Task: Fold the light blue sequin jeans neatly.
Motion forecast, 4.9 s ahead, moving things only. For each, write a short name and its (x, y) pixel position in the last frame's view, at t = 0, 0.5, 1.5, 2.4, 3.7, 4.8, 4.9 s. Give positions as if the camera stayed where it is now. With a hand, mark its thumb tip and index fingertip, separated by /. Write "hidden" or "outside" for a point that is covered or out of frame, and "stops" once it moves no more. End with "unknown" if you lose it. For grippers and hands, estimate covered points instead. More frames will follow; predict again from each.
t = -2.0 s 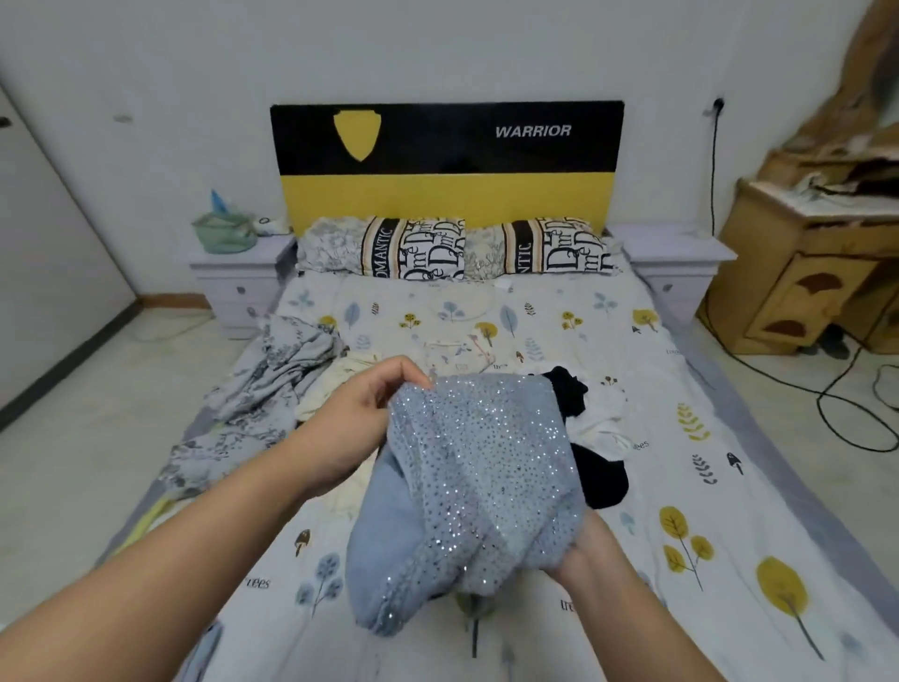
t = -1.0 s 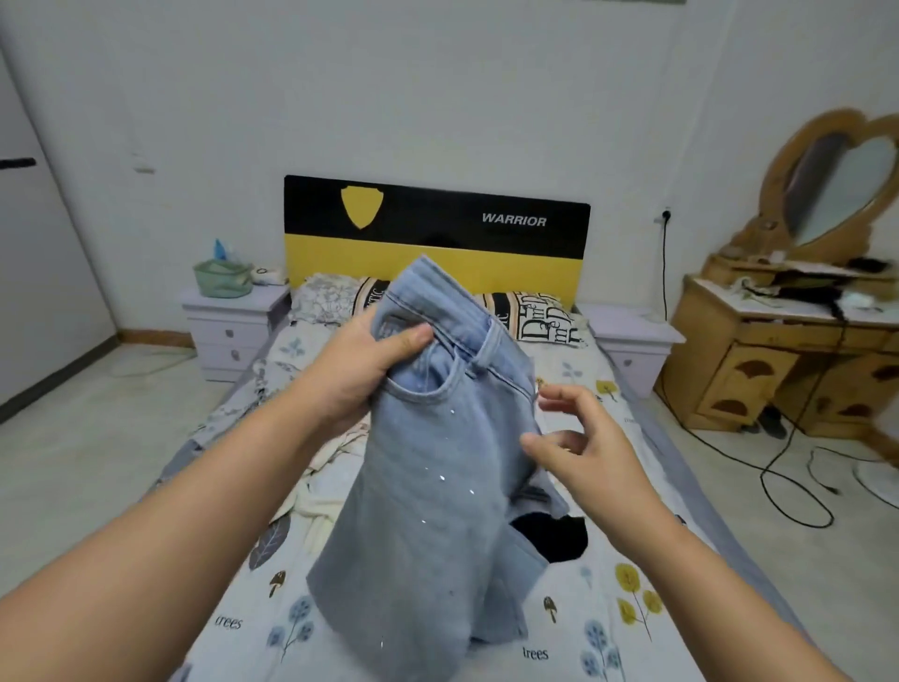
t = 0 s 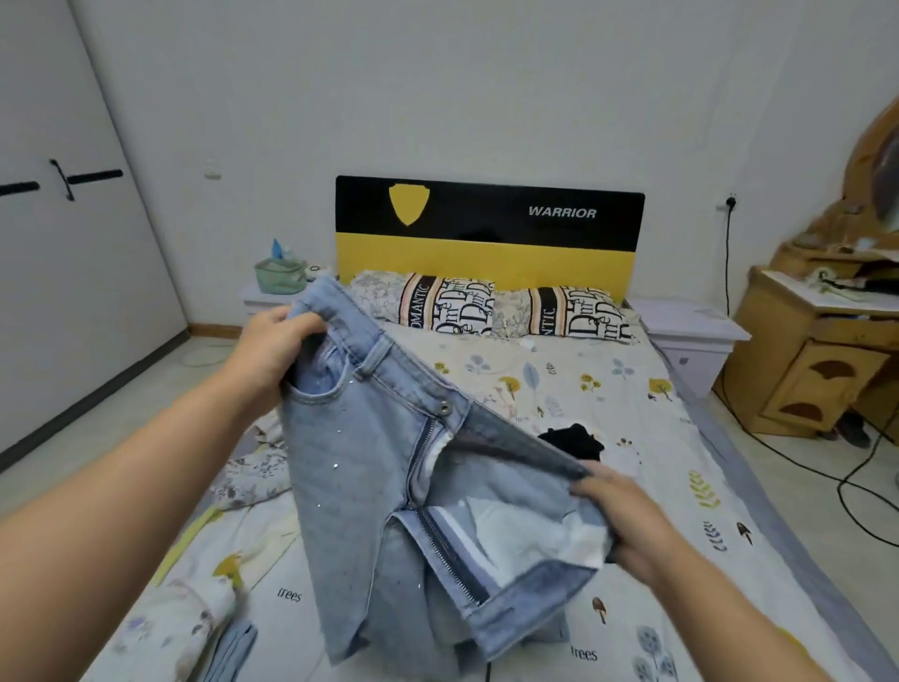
light blue sequin jeans: (414, 506) (466, 529) (468, 522) (544, 555) outside (704, 676) (708, 662)
left hand: (326, 328)/(326, 327) (355, 361)/(356, 372) (359, 359)/(368, 348) (428, 331)/(428, 348) (259, 171)/(225, 206) (685, 511)/(678, 512) (690, 510)/(683, 512)
right hand: (568, 494)/(552, 479) (644, 433)/(663, 444) (623, 455)/(689, 461) (773, 523)/(762, 503) outside outside (878, 680)/outside

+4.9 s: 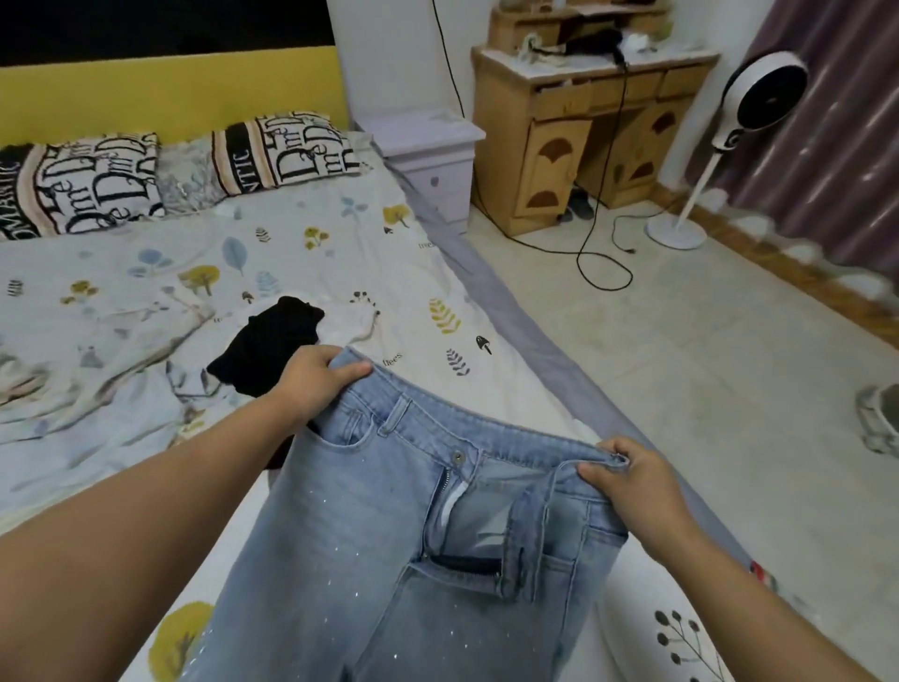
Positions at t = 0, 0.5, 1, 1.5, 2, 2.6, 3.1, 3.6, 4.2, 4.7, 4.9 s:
light blue sequin jeans: (407, 562) (443, 523) (452, 495) (465, 490) (449, 509) (435, 512) (389, 551) (336, 577) (260, 588) (306, 574) (298, 572)
left hand: (370, 367)/(364, 373) (422, 381)/(401, 381) (414, 363)/(396, 343) (454, 423)/(452, 397) (472, 448)/(472, 416) (339, 576)/(344, 547) outside outside outside outside outside
right hand: (577, 469)/(591, 474) (576, 442)/(589, 445) (596, 418)/(618, 406) (504, 376)/(513, 359) (484, 425)/(496, 396) (404, 623)/(412, 582) (348, 640)/(336, 578) (254, 636)/(255, 633) (256, 659)/(249, 659) (271, 681)/(250, 669) (206, 610)/(186, 578)

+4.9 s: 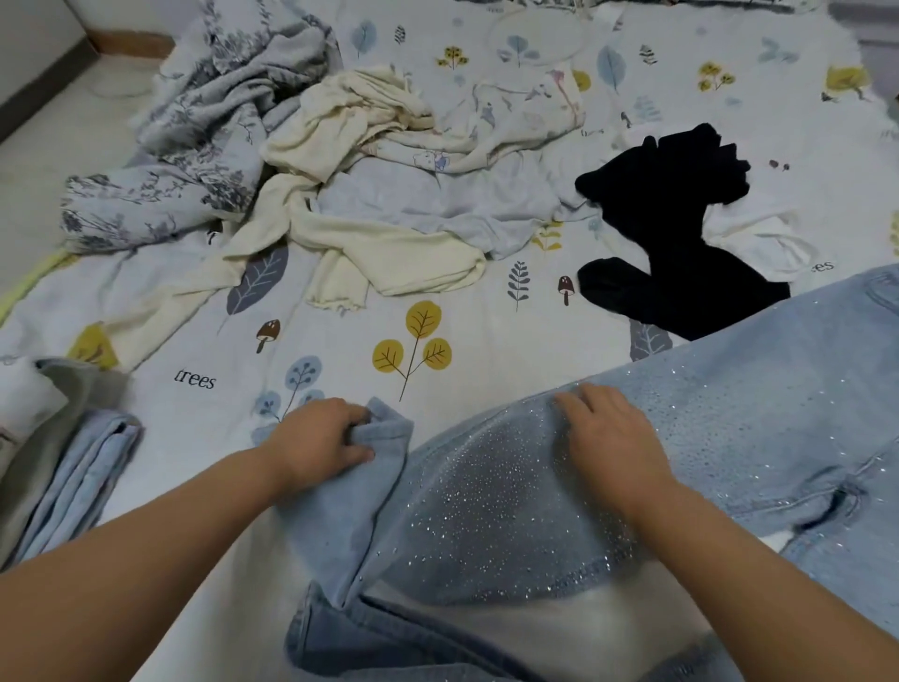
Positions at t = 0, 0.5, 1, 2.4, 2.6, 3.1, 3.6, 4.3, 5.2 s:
light blue sequin jeans: (702, 450) (602, 462) (542, 434) (620, 416) (620, 416) (783, 461) (729, 457) (611, 504) (616, 543)
left hand: (379, 443)/(364, 439) (117, 396)/(107, 413) (163, 413)/(162, 451) (321, 440)/(319, 410) (380, 464)/(389, 458) (462, 660)/(464, 587) outside (277, 655)/(228, 643) outside
right hand: (577, 424)/(556, 380) (561, 388)/(575, 393) (543, 368)/(565, 327) (468, 424)/(478, 394) (499, 468)/(484, 461) outside/(602, 629) outside/(631, 667) (655, 572)/(665, 508) outside

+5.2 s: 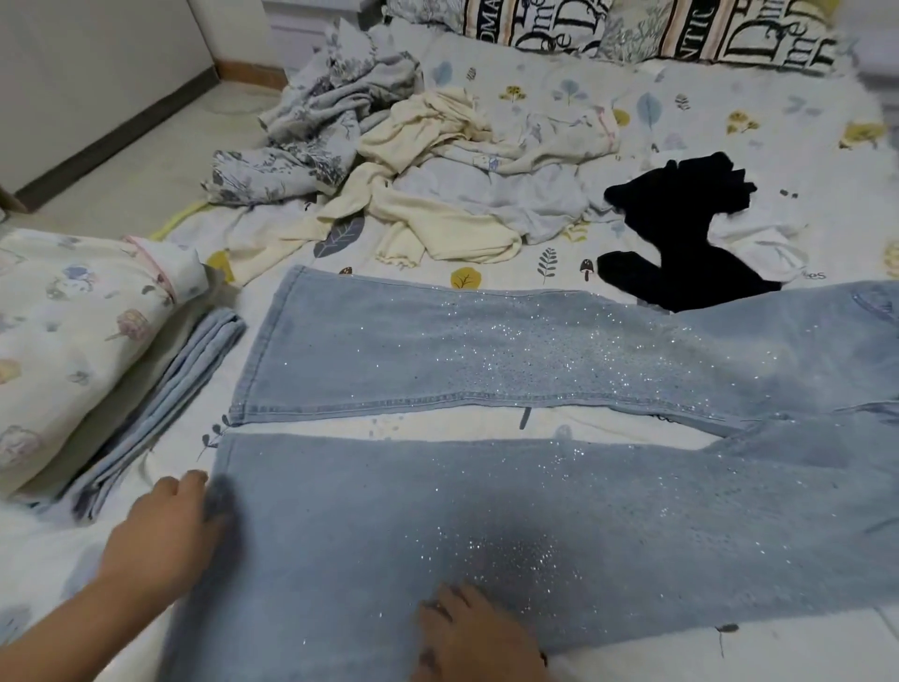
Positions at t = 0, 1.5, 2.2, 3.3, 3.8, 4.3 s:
light blue sequin jeans: (604, 471) (610, 414) (610, 414) (634, 438) hidden hidden
left hand: (220, 521)/(193, 504) (446, 466)/(444, 449) (545, 305)/(548, 293) (567, 351)/(589, 308) unknown
right hand: outside/(422, 671) (551, 465)/(593, 431) (760, 335)/(735, 323) outside/(894, 312) unknown

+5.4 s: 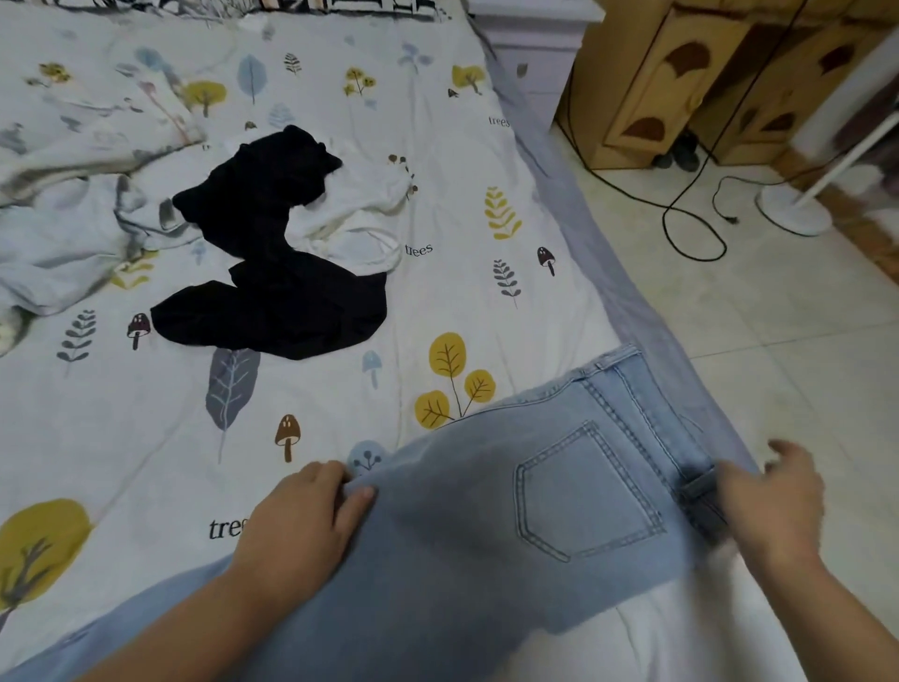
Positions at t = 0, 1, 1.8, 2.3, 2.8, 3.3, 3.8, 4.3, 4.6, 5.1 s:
light blue sequin jeans: (414, 562) (418, 520) (418, 520) (357, 558) (249, 661) (252, 658) outside outside outside outside
left hand: (365, 473)/(358, 479) (370, 529)/(353, 455) (241, 561)/(252, 551) outside outside outside outside outside outside outside
right hand: (710, 463)/(750, 457) (479, 340)/(516, 281) (376, 480)/(369, 464) outside outside outside outside outside outside outside

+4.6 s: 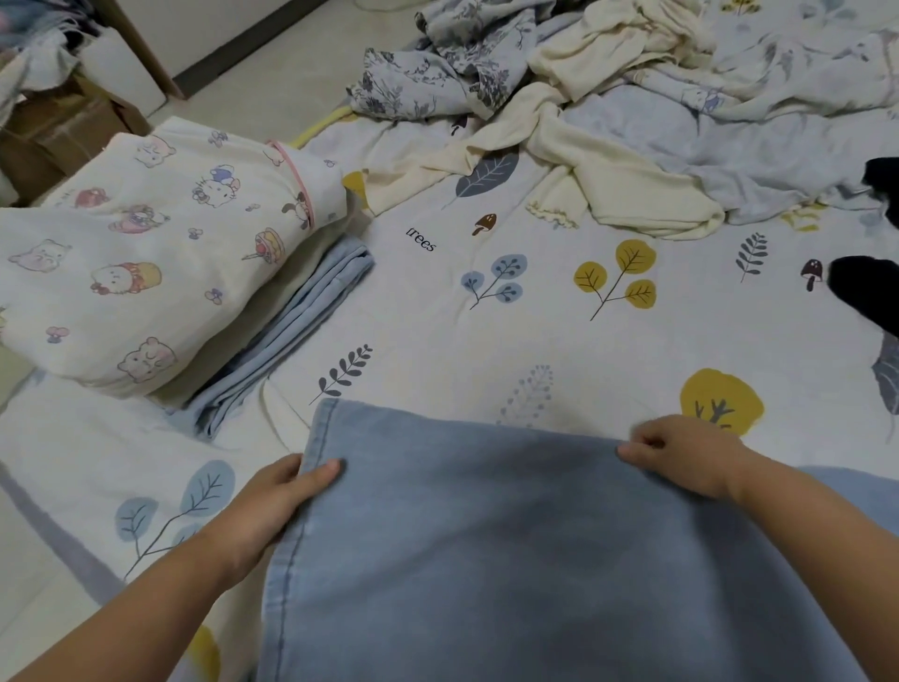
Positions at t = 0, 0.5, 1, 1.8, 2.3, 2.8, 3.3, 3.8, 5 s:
light blue sequin jeans: (646, 570) (674, 504) (697, 513) (744, 528) (790, 516) (790, 516) (695, 524) (656, 527) outside
left hand: (346, 470)/(347, 476) (358, 355)/(324, 363) (330, 414)/(304, 449) (476, 375)/(476, 369) (580, 446)/(552, 404) (546, 500)/(526, 471) (346, 403)/(317, 387) (377, 398)/(381, 387) (716, 393)/(699, 357)
right hand: (612, 447)/(647, 466) (611, 387)/(636, 337) (594, 535)/(599, 575) (894, 438)/outside (806, 496)/(829, 444) (655, 490)/(657, 480) (478, 577)/(498, 504) (342, 570)/(350, 524) outside

